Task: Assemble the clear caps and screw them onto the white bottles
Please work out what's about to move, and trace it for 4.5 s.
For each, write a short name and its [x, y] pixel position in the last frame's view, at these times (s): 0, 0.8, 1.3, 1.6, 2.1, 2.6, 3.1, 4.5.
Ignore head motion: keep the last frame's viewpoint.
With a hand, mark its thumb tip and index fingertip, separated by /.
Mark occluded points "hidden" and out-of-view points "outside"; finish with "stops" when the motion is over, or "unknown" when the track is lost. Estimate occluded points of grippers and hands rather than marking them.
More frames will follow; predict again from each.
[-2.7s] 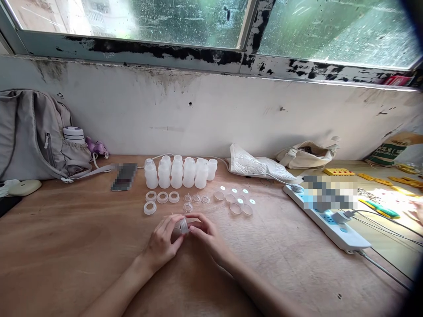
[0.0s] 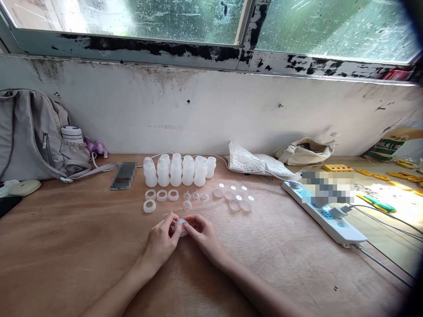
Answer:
left hand: [181, 224]/[180, 225] [184, 227]/[184, 228] [183, 226]/[182, 229] [182, 225]/[178, 230] [178, 225]/[174, 230] [180, 228]/[176, 233] [182, 229]/[183, 223] [182, 229]/[185, 222]
right hand: [185, 224]/[184, 220] [184, 226]/[182, 228] [183, 227]/[180, 227] [180, 226]/[177, 226] [179, 227]/[179, 229] [181, 230]/[181, 230] [186, 229]/[183, 223] [186, 229]/[185, 224]

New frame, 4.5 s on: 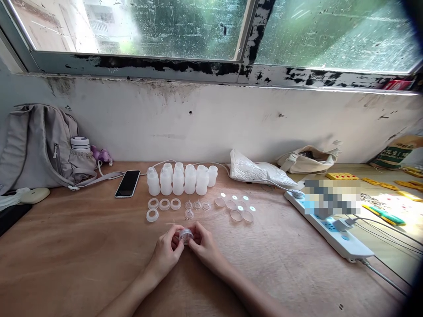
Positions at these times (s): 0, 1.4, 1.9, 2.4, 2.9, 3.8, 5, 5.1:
white screw ring with clear nipple: [186, 235] [185, 235] [184, 237] [184, 239] [178, 238] [179, 242] [181, 240] [181, 238]
right hand: [188, 239]/[186, 235] [186, 236]/[184, 232] [185, 237]/[185, 237] [186, 237]/[184, 237] [186, 237]/[179, 234] [188, 228]/[186, 231] [222, 175]/[219, 167] [219, 174]/[216, 166]

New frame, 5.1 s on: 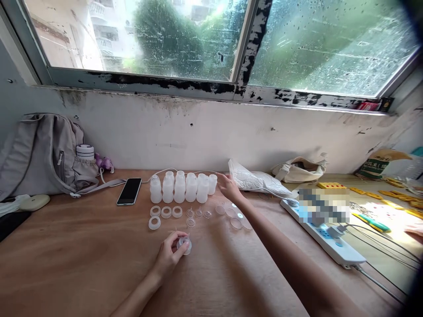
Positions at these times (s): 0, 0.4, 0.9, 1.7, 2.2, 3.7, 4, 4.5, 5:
white screw ring with clear nipple: [184, 246] [183, 237] [186, 238] [181, 231] [183, 230] [181, 232] [181, 233] [181, 236] [184, 231]
white plastic bottle: [212, 184] [225, 182] [212, 224] [199, 235] [202, 233] [199, 239] [200, 241] stops
left hand: [188, 243]/[189, 239] [183, 233]/[184, 228] [186, 236]/[183, 234] [177, 227]/[179, 224] [180, 229]/[180, 225] [182, 230]/[180, 227] [180, 230]/[178, 230] [182, 233]/[181, 233] [184, 235]/[182, 222]
right hand: [219, 183]/[216, 175] [231, 175]/[232, 174] [216, 221]/[218, 210] [206, 243]/[201, 228] [205, 242]/[201, 225] [198, 244]/[197, 237] [199, 250]/[197, 232] [202, 252]/[197, 234] [201, 238]/[198, 238]

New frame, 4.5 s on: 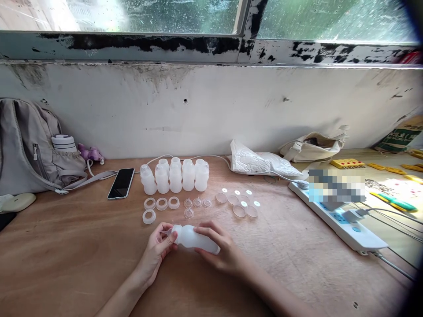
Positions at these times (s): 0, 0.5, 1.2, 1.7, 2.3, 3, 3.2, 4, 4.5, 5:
white screw ring with clear nipple: [176, 233] [178, 228] [177, 231] [176, 236] [165, 242] [169, 233] [172, 223] [191, 224] [196, 228] [197, 237]
white plastic bottle: [200, 240] [200, 240] [197, 242] [199, 250] [184, 256] [187, 258] [182, 247] [174, 234] [177, 237] [175, 244]
clear dome cap: hidden hidden hidden hidden hidden hidden hidden [235, 206] [211, 223] [207, 236]
left hand: [177, 231]/[175, 229] [179, 234]/[177, 217] [175, 236]/[174, 216] [178, 246]/[172, 219] [177, 233]/[177, 234] [177, 241]/[178, 226] [185, 239]/[189, 234] [180, 236]/[174, 222] [182, 238]/[177, 229] [180, 243]/[175, 239]
right hand: [200, 250]/[193, 231] [198, 236]/[196, 233] [197, 244]/[195, 235] [201, 232]/[190, 249] [182, 276]/[181, 247] [187, 254]/[177, 254] [188, 249]/[177, 244] [231, 200]/[232, 205] [212, 215]/[213, 222] [206, 223]/[206, 235]

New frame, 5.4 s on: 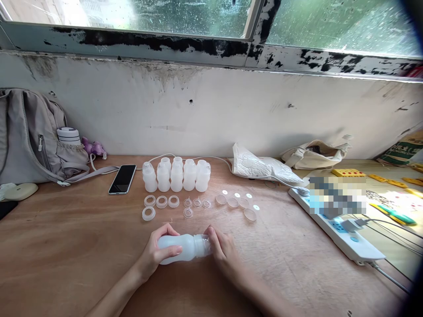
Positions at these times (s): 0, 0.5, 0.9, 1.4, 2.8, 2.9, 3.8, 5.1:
white screw ring with clear nipple: [199, 246] [202, 254] [204, 253] [224, 211] [214, 162] stops
white plastic bottle: [177, 248] [179, 255] [181, 257] [205, 222] [212, 171] stops
clear dome cap: [207, 245] [209, 254] [212, 253] [233, 208] [216, 157] stops
white screw ring: [148, 213] [148, 213] [148, 213] [148, 213] [148, 213] [148, 213] [149, 213] [188, 214]
left hand: [182, 248]/[176, 243] [184, 255]/[176, 247] [187, 260]/[179, 249] [181, 240]/[177, 220] [174, 238]/[180, 237] [173, 237]/[179, 235] [151, 215]/[147, 204] [190, 221]/[187, 208]
right hand: [209, 230]/[207, 245] [212, 239]/[209, 254] [216, 239]/[209, 253] [228, 205]/[224, 206] [212, 158]/[214, 154] [212, 158]/[214, 154] [191, 217]/[189, 211] [196, 218]/[193, 210]

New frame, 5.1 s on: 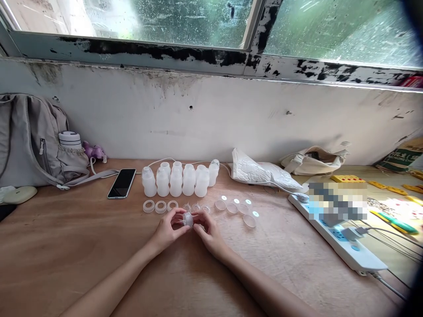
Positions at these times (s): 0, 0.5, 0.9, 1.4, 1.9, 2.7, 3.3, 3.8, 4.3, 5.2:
white screw ring: [187, 219] [189, 222] [191, 222] [186, 227] [186, 225] [187, 231] [187, 226] stops
clear silicone nipple: [190, 218] [193, 221] [192, 223] [188, 227] stops
left hand: [189, 227]/[186, 214] [190, 230]/[190, 215] [189, 231]/[190, 216] [186, 224]/[186, 227] [183, 222]/[185, 221] [185, 228]/[184, 229] [183, 222]/[184, 225] stops
right hand: [195, 224]/[192, 216] [194, 220]/[195, 215] [195, 220]/[192, 214] [190, 226]/[186, 223] [190, 225]/[188, 220] [188, 227]/[189, 227] [190, 223]/[188, 218] [189, 226]/[186, 223] stops

